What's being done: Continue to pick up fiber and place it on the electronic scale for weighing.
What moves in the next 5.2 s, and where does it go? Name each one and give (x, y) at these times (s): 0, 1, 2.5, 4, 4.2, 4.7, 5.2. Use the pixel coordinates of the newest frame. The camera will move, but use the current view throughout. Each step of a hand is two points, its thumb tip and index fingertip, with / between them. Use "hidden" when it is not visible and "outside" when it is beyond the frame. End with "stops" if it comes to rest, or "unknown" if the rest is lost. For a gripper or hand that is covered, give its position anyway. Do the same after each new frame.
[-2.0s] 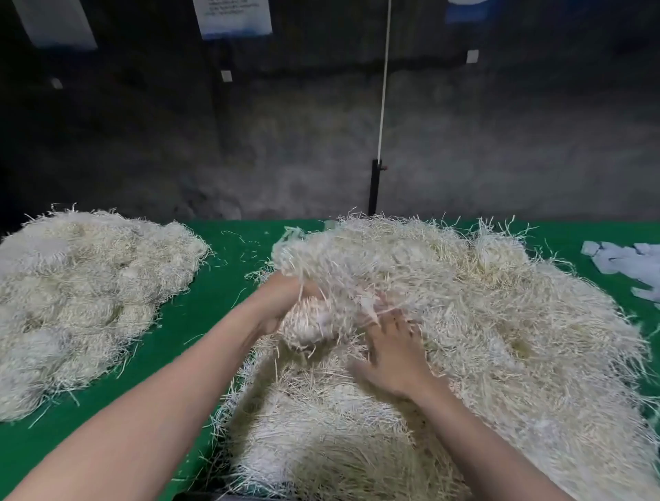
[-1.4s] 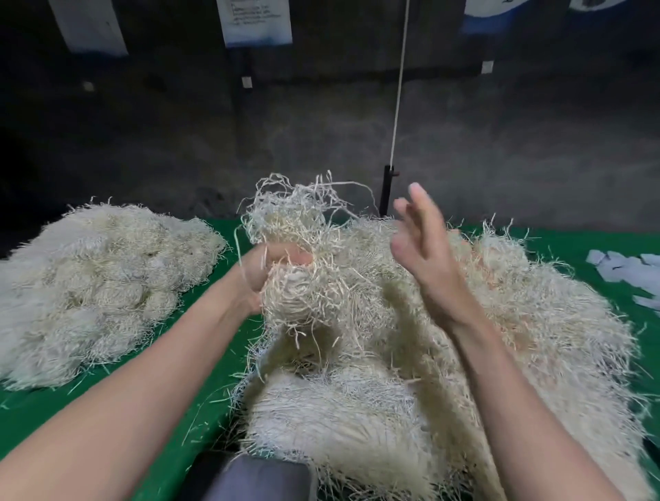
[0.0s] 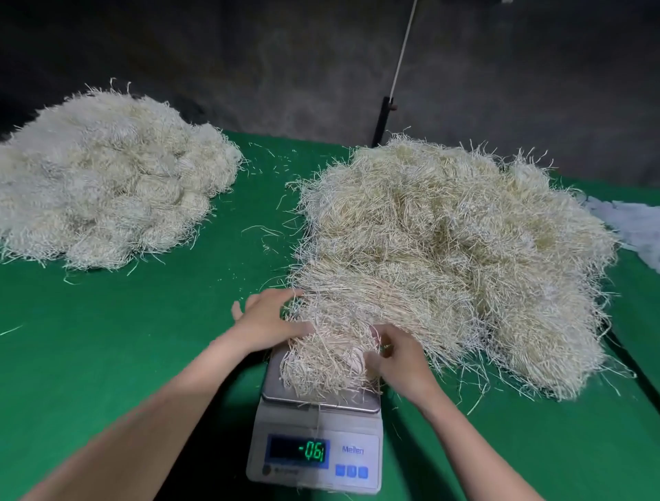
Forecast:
small tuft of pale fiber: hidden hidden (419, 244) (404, 234) (411, 227) (385, 224) (396, 224)
left hand: (313, 325)/(305, 286) (284, 265)/(296, 257) (443, 219)/(444, 224) (408, 221)/(380, 194) (427, 212)/(420, 198) (386, 191)/(385, 186) (407, 250)/(394, 214)
right hand: (366, 351)/(368, 328) (380, 319)/(386, 300) (419, 249)/(414, 228) (472, 245)/(469, 208) (422, 234)/(415, 226) (466, 272)/(449, 258) (400, 245)/(390, 227)

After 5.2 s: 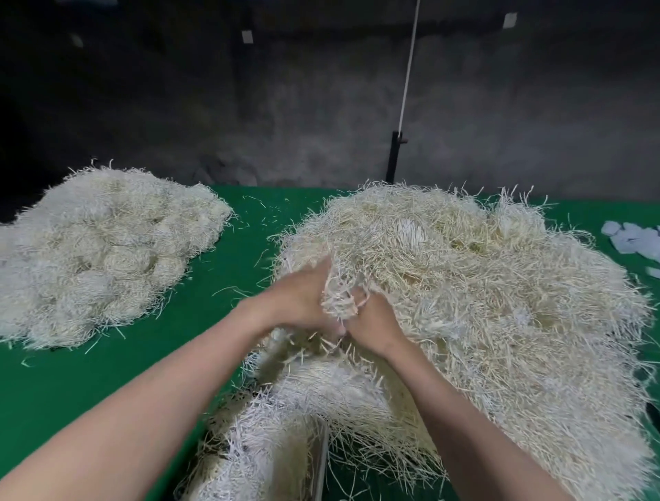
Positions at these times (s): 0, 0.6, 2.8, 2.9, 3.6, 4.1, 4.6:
small tuft of pale fiber: (338, 296) (260, 250) hidden (204, 290) (239, 422) hidden hidden
left hand: (342, 332)/(336, 284) (260, 211)/(254, 207) unknown
right hand: (346, 320)/(336, 298) (447, 345)/(441, 328) (458, 410)/(414, 381) (430, 406)/(402, 400) (275, 409)/(265, 411) (269, 427)/(276, 387) (237, 420)/(269, 356)

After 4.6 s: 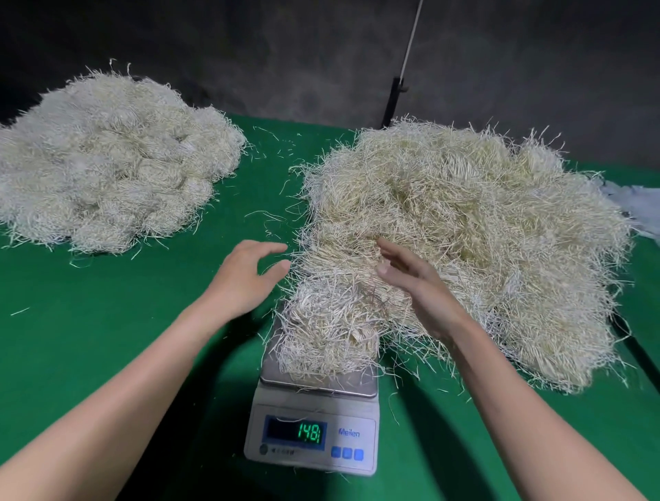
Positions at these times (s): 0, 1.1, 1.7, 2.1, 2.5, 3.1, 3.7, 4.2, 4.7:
bundle of pale fiber strands: (326, 331) (326, 331) (320, 341) (328, 259) (345, 239) (379, 195) (368, 240) (363, 249) (380, 231)
left hand: (288, 260)/(287, 243) (306, 266)/(303, 255) (308, 315)/(304, 293) (319, 206)/(334, 226) (342, 180)/(353, 198) (328, 207)/(343, 228) (361, 196)/(374, 211) (329, 188)/(327, 207) (370, 191)/(384, 218)
right hand: (371, 270)/(371, 237) (378, 267)/(367, 257) (318, 347)/(330, 300) (311, 266)/(328, 214) (337, 215)/(338, 182) (436, 148)/(423, 170) (384, 202)/(374, 230) (393, 198)/(400, 197) (409, 182)/(403, 191)

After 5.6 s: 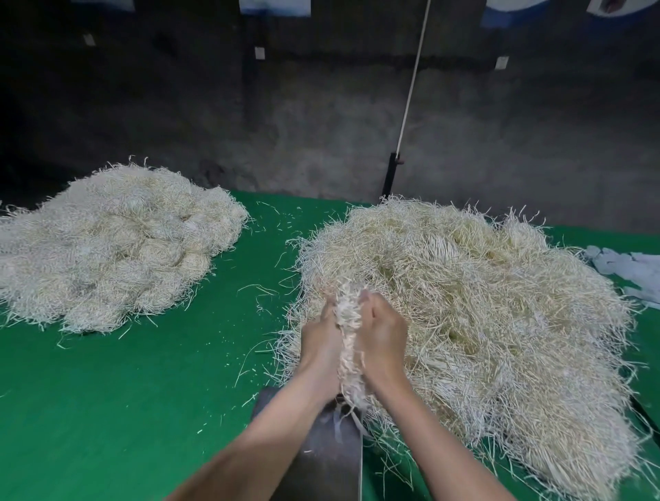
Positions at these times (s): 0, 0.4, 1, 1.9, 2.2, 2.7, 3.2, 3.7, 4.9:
bundle of pale fiber strands: (350, 339) (344, 341) (358, 338) (346, 350) (353, 348) (353, 355) (378, 321) (378, 337) (368, 336)
left hand: (338, 302)/(347, 304) (353, 284)/(365, 286) (341, 304)/(348, 320) (351, 291)/(347, 305) (344, 283)/(358, 303) (357, 259)/(356, 286) (344, 298)/(340, 318) (369, 307)/(381, 323) (357, 284)/(362, 308)
right hand: (364, 298)/(350, 320) (330, 284)/(334, 260) (367, 292)/(362, 311) (349, 294)/(349, 275) (362, 292)/(355, 320) (353, 289)/(344, 281) (418, 286)/(415, 290) (381, 294)/(375, 296) (384, 286)/(375, 311)

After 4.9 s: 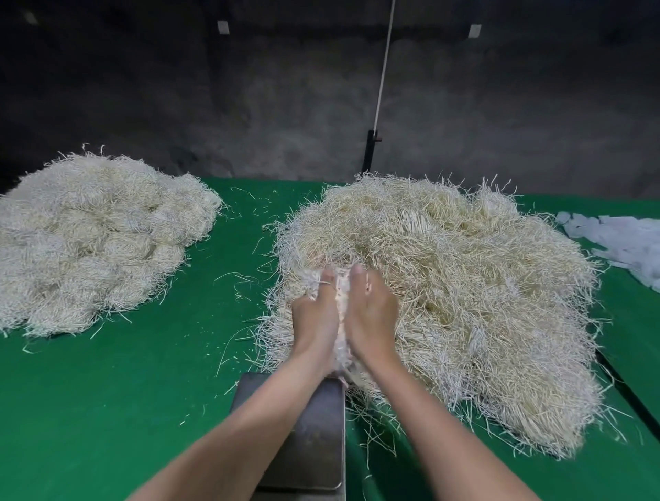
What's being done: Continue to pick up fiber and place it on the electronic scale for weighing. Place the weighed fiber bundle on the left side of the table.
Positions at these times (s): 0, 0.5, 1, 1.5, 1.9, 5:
bundle of pale fiber strands: (341, 315) (326, 304) (324, 359) (353, 310) (349, 333) hidden
left hand: (327, 264)/(336, 288) (320, 279)/(327, 296) unknown
right hand: (353, 263)/(345, 290) (330, 285)/(324, 313) (283, 330)/(272, 323) (381, 259)/(373, 262) (369, 294)/(355, 315) (263, 310)/(262, 307)

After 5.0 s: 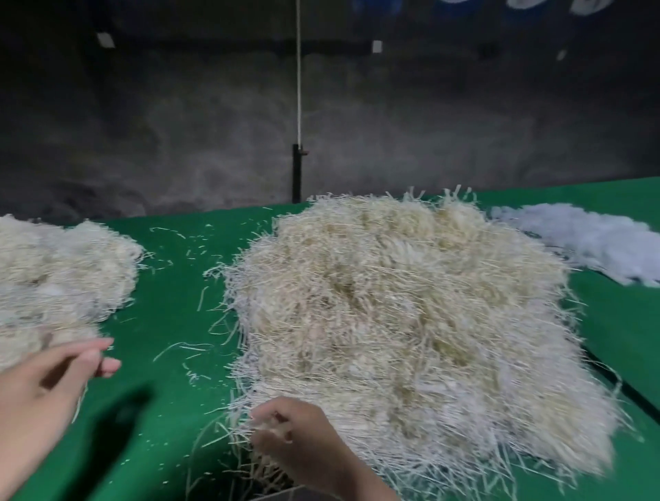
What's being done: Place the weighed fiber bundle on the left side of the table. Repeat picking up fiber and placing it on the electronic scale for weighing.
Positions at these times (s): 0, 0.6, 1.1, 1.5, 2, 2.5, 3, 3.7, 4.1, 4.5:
clump of whitish fiber strands: hidden (397, 260) (418, 320) (437, 324) (423, 305) (365, 255) (344, 240) (301, 309) (356, 452) (316, 482)
left hand: (99, 352)/(114, 346) (362, 360)/(374, 349) (416, 283)/(428, 296) (436, 285)/(372, 286) (473, 322)/(428, 281) (410, 244)/(389, 238) (388, 233)/(363, 224) (352, 301)/(285, 278) (368, 449)/(359, 373) (283, 470)/(280, 443)
right hand: (254, 422)/(247, 412) (397, 279)/(421, 239) (450, 350)/(445, 309) (467, 303)/(466, 273) (487, 271)/(436, 277) (426, 275)/(391, 281) (454, 316)/(442, 250) (427, 366)/(396, 350) (355, 497)/(320, 376) outside/(311, 402)

